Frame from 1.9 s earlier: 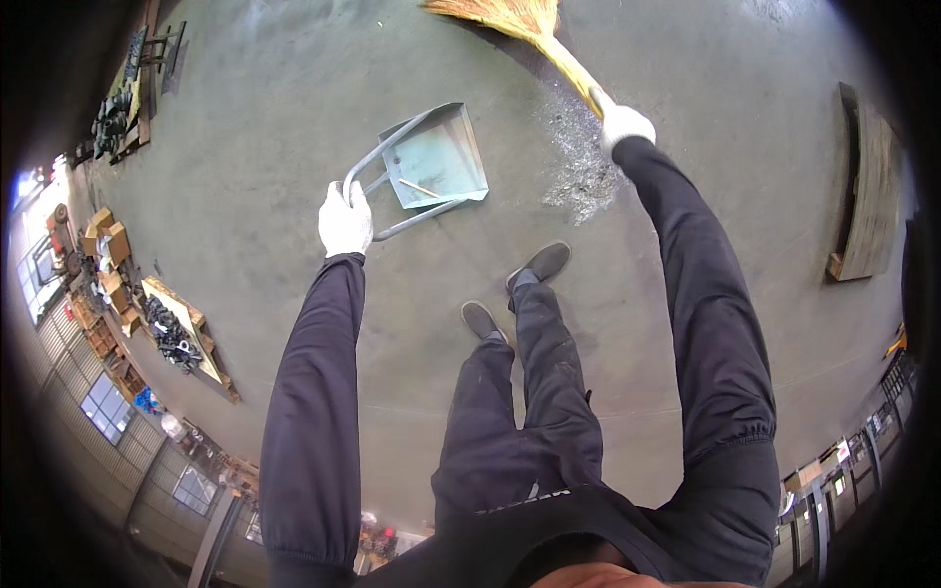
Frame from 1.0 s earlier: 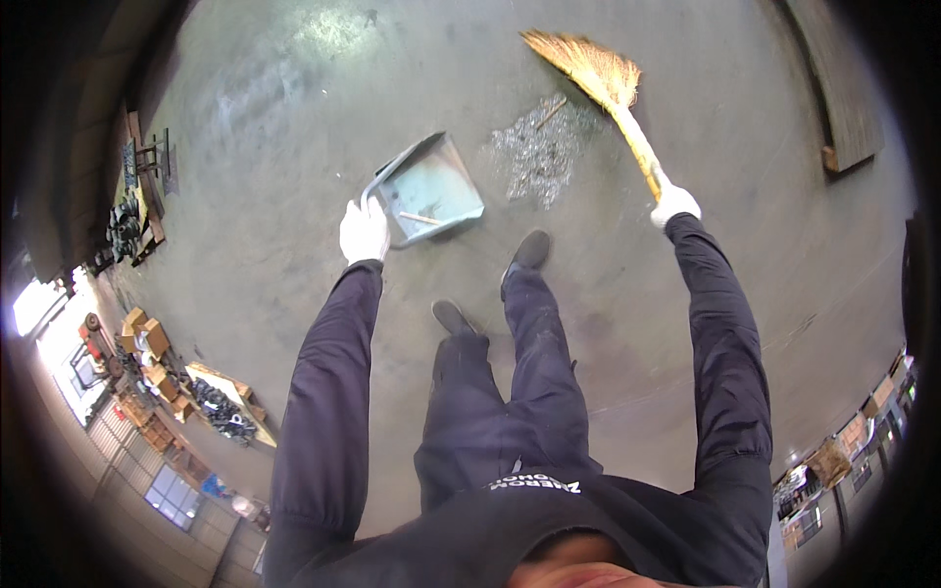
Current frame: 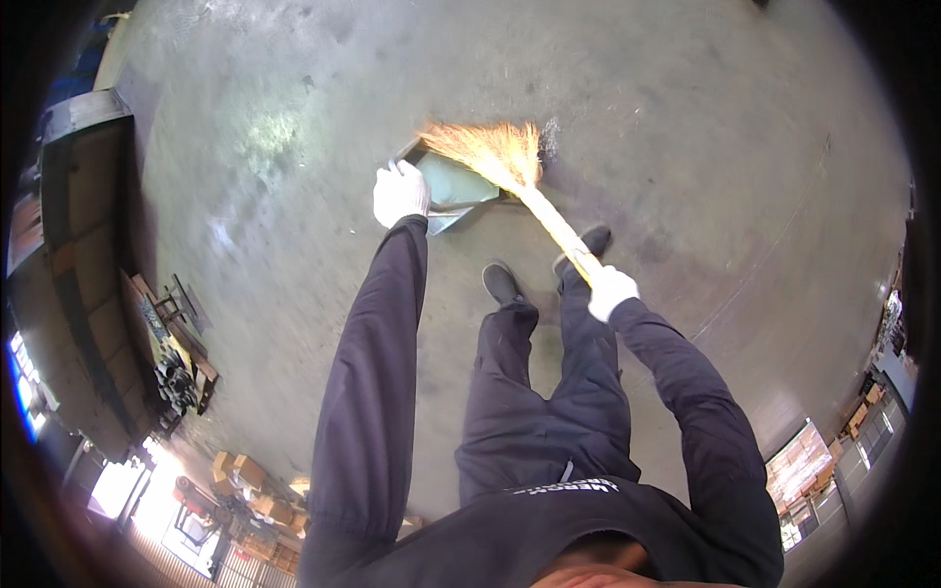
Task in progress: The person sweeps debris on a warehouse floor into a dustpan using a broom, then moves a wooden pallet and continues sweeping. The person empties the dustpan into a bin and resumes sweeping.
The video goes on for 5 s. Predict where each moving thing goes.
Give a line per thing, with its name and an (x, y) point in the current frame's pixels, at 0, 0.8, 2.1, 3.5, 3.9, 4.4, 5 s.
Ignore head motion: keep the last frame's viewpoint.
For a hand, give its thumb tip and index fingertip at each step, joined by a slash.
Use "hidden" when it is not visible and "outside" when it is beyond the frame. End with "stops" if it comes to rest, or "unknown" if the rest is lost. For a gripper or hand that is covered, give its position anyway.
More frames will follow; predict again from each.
straw broom: (522, 187) (501, 243) (482, 176) (421, 188) (433, 299) (446, 336) (424, 321)
metal dustpan with loop handle: (453, 187) (431, 213) (394, 244) (384, 308) (389, 335) (390, 351) (396, 355)
left hand: (400, 164)/(397, 180) (396, 185)/(389, 197) (343, 265)/(342, 276) (346, 353)/(353, 360) (355, 363)/(361, 369) (370, 388)/(377, 393) (381, 398)/(389, 402)
right hand: (598, 293)/(587, 254) (555, 353)/(548, 309) (540, 267)/(534, 241) (501, 261)/(486, 225) (546, 333)/(518, 310) (529, 380)/(505, 353) (510, 360)/(491, 329)

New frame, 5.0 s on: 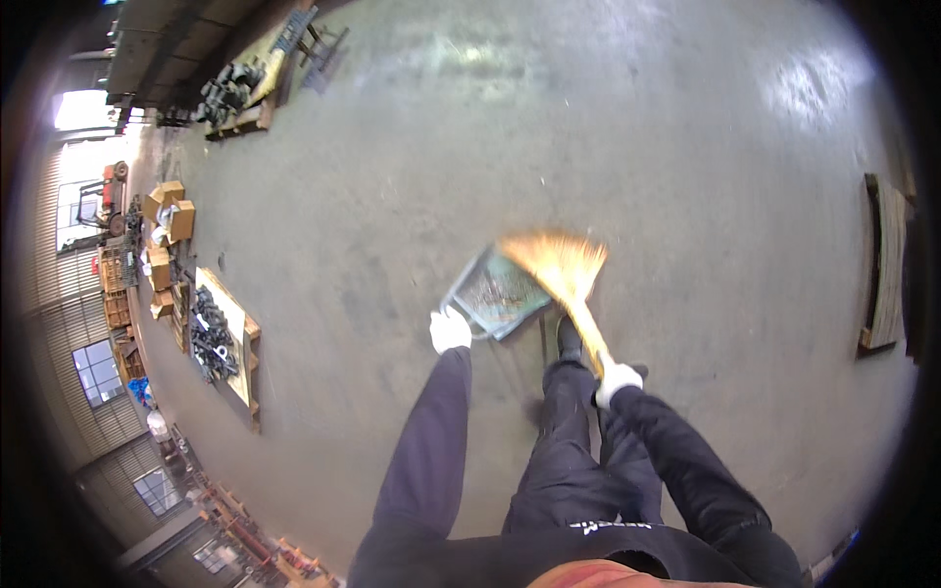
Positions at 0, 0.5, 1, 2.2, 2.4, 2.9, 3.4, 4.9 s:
straw broom: (570, 298) (721, 279) (773, 295) outside outside outside outside hidden
left hand: (446, 306)/(443, 316) (410, 307)/(422, 321) (365, 171)/(387, 180) outside outside outside outside outside
right hand: (603, 388)/(607, 355) (747, 441)/(765, 388) (770, 342)/(768, 333) outside outside outside outside unknown

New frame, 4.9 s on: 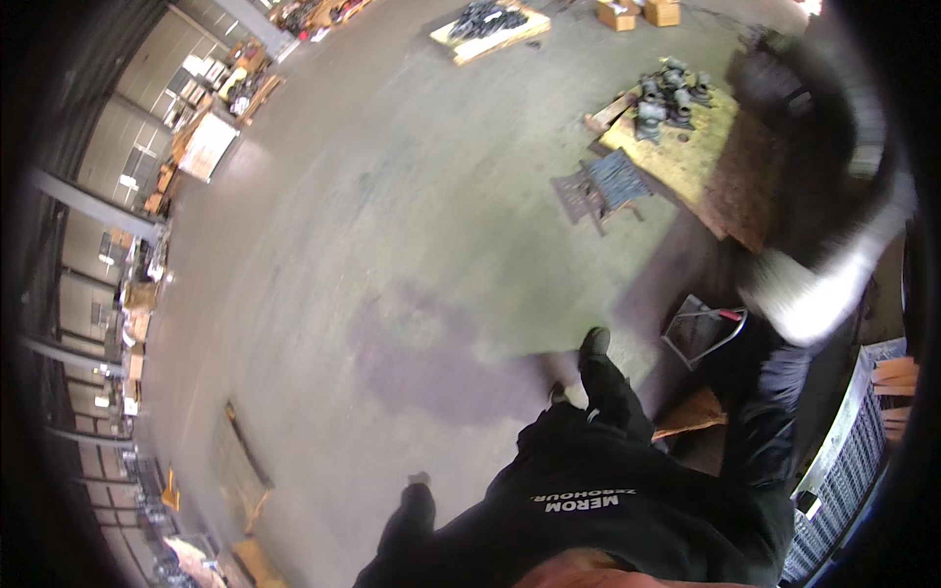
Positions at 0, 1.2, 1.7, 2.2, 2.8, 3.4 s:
left hand: (428, 479)/(425, 476) (439, 508)/(445, 509) (329, 524)/(333, 522) (393, 539)/(398, 539) (289, 515)/(293, 514) (243, 512)/(247, 511)
right hand: (730, 199)/(789, 77) (128, 402)/(97, 400) (115, 405)/(92, 397) (248, 395)/(239, 382) (234, 451)/(234, 447) (230, 418)/(233, 415)

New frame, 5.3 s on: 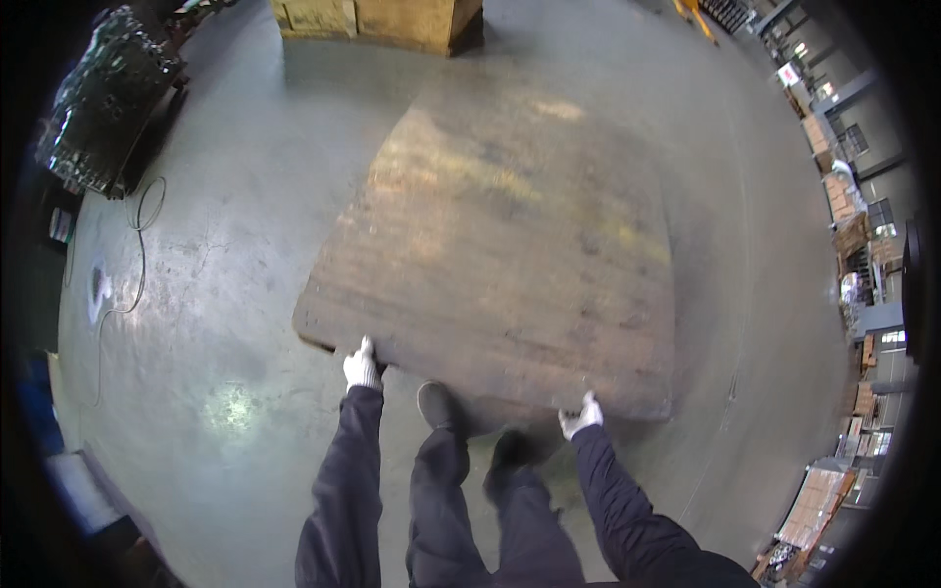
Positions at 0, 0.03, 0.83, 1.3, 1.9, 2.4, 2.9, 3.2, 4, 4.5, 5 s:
flat wooden pallet: (500, 250) (500, 254) (443, 511) outside outside outside outside outside (485, 492) stops
left hand: (371, 335)/(370, 338) (367, 350)/(367, 353) outside outside outside outside outside outside unknown
right hand: (593, 388)/(579, 387) (594, 398)/(580, 397) (580, 574)/(571, 569) outside outside outside unknown

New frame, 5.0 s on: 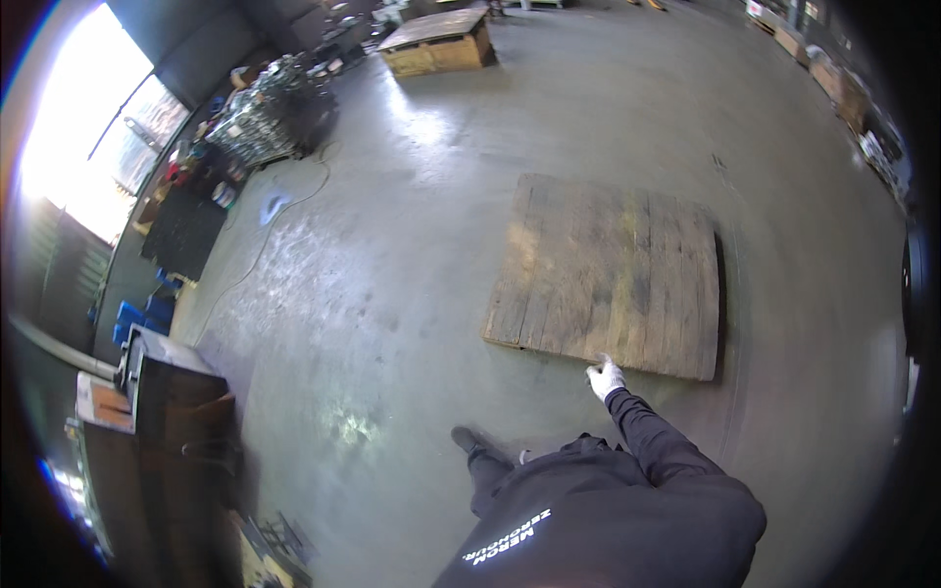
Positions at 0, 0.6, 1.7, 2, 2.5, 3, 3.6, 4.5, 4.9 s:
left hand: (476, 525)/(474, 524) (336, 367)/(338, 364) (450, 347)/(450, 343) (470, 329)/(468, 327) (473, 301)/(470, 301) (433, 331)/(432, 332) (406, 293)/(404, 293) (401, 236)/(402, 238) (322, 290)/(324, 293)
right hand: (588, 370)/(597, 359) (587, 440)/(607, 441) (617, 357)/(631, 356) (645, 397)/(656, 396) (684, 384)/(686, 391) (623, 295)/(638, 296) (568, 264)/(585, 260) (542, 344)/(546, 349) (495, 242)/(498, 246)

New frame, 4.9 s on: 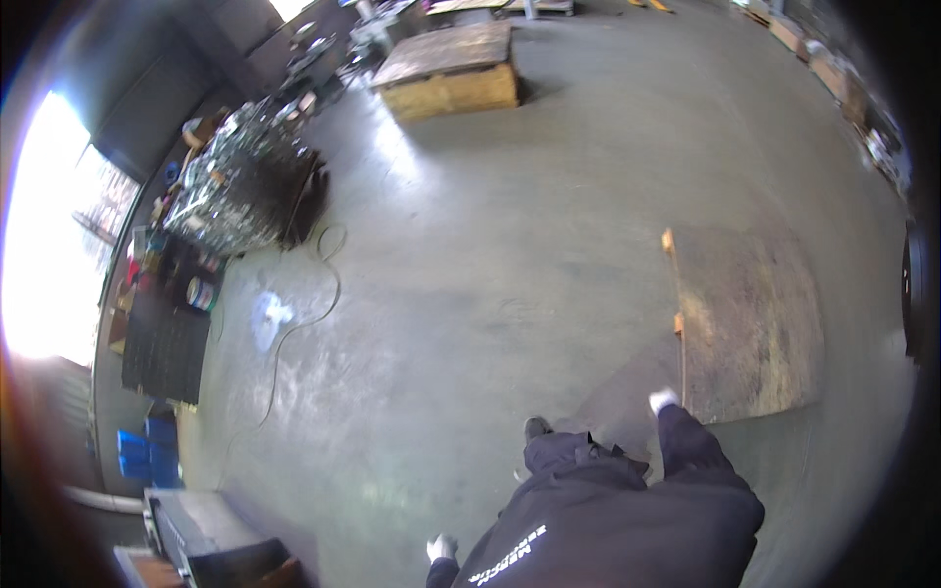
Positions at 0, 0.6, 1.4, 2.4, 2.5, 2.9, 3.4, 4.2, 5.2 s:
left hand: (438, 528)/(443, 533) (372, 428)/(372, 431) (352, 237)/(355, 242) (441, 83)/(442, 87) (451, 81)/(451, 86) (468, 75)/(467, 82) (489, 82)/(488, 88) (511, 151)/(509, 159) (529, 167)/(531, 173)
right hand: (654, 403)/(654, 405) (455, 299)/(468, 291) (498, 214)/(503, 218) (554, 137)/(559, 142) (554, 115)/(562, 119) (512, 66)/(525, 76) (503, 72)/(510, 81) (503, 83)/(505, 88) (510, 89)/(511, 93)

